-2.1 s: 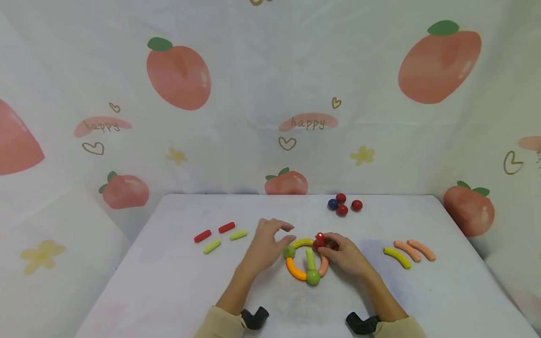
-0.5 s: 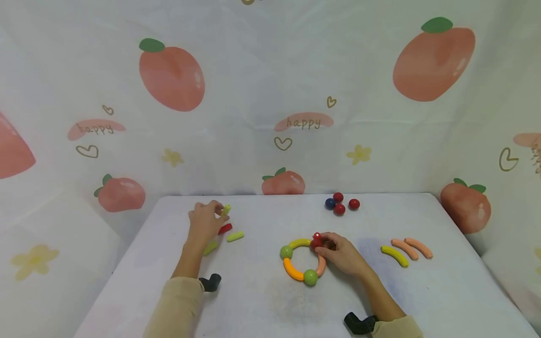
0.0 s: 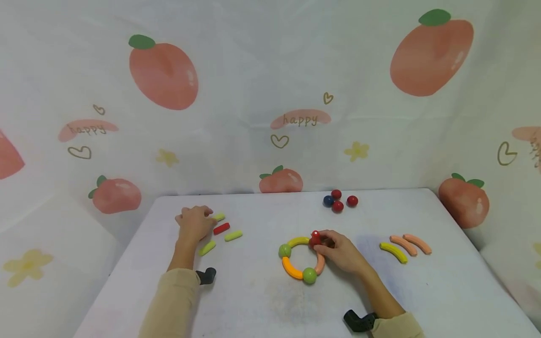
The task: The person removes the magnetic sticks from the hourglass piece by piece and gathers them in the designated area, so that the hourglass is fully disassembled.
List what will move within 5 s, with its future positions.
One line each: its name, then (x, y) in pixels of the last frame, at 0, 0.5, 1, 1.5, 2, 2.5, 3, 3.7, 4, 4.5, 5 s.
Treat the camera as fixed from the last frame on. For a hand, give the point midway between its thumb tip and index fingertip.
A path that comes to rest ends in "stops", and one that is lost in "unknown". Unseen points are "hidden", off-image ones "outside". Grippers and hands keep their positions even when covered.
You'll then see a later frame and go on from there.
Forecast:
short red stick: (315, 236) (315, 236) (315, 234) (305, 226) (248, 215) (244, 219) stops
pink curved stick: (320, 263) (320, 263) (320, 263) (320, 263) (320, 263) (320, 263) (320, 263) (326, 262) (327, 259) (340, 244) (372, 256)
green ball: (309, 275) (309, 275) (309, 275) (309, 275) (309, 275) (309, 275) (309, 275) (325, 276) stops
orange curved stick: (291, 269) (291, 269) (291, 269) (291, 269) (291, 269) (291, 269) (291, 269) (303, 280) (304, 280) (301, 280) (299, 279)
green ball: (285, 251) (285, 251) (285, 251) (285, 251) (285, 251) (285, 251) (284, 251) (292, 263) stops
left hand: (209, 217) (284, 223) (318, 235) (305, 229) (245, 214) (238, 213) (283, 235) (296, 246) stops
right hand: (313, 244) (313, 243) (312, 244) (312, 244) (312, 244) (311, 244) (314, 245) (317, 251) (320, 251) (336, 246) (376, 260)

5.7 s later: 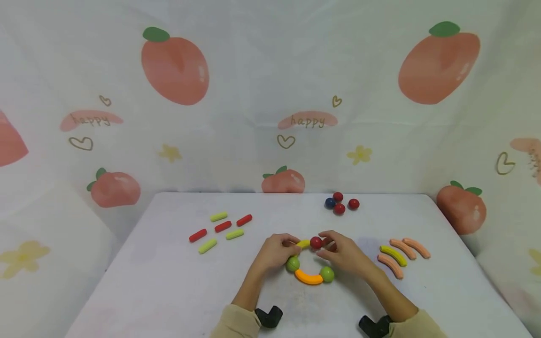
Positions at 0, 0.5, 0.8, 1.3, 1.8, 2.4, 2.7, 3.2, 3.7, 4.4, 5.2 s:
red ball: (316, 243) (332, 223) (350, 208) stops
green ball: (327, 274) (327, 274) (327, 274) (327, 274) (327, 274) (325, 272) (326, 270) (325, 228) (323, 210) stops
yellow curved stick: (303, 244) (302, 245) (303, 245) (303, 244) (303, 244) (303, 244) (303, 245) (304, 245) (304, 244) (306, 241) (330, 233)
orange curved stick: (308, 279) (307, 280) (307, 280) (307, 280) (307, 280) (306, 279) (306, 279) (307, 280) (307, 279) (304, 275) (298, 273)
green ball: (292, 265) (292, 265) (292, 265) (292, 265) (292, 265) (292, 265) (292, 265) (292, 264) (292, 264) (293, 258) (294, 253)
right hand: (317, 247) (328, 224) (349, 210) (350, 213) (325, 247) (317, 278) (318, 277) (321, 231) (319, 212) (310, 244) (329, 240)

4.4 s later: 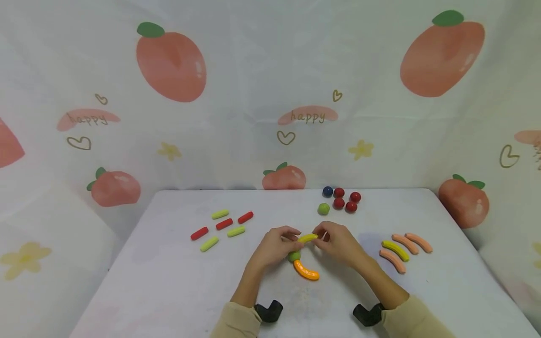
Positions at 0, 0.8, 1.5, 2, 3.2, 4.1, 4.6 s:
yellow curved stick: (307, 238) (332, 230) (372, 260) stops
orange curved stick: (305, 272) (300, 270) (299, 270) (303, 268) (305, 270) (381, 278) (377, 277)
green ball: (294, 255) (296, 250) (296, 249) (295, 250) (295, 254) (293, 224) (305, 200)
left hand: (300, 243) (295, 251) (296, 250) (296, 250) (297, 257) (294, 225) (303, 200)
right hand: (311, 241) (331, 237) (369, 266) (306, 275) (305, 279) (382, 287) (380, 288)

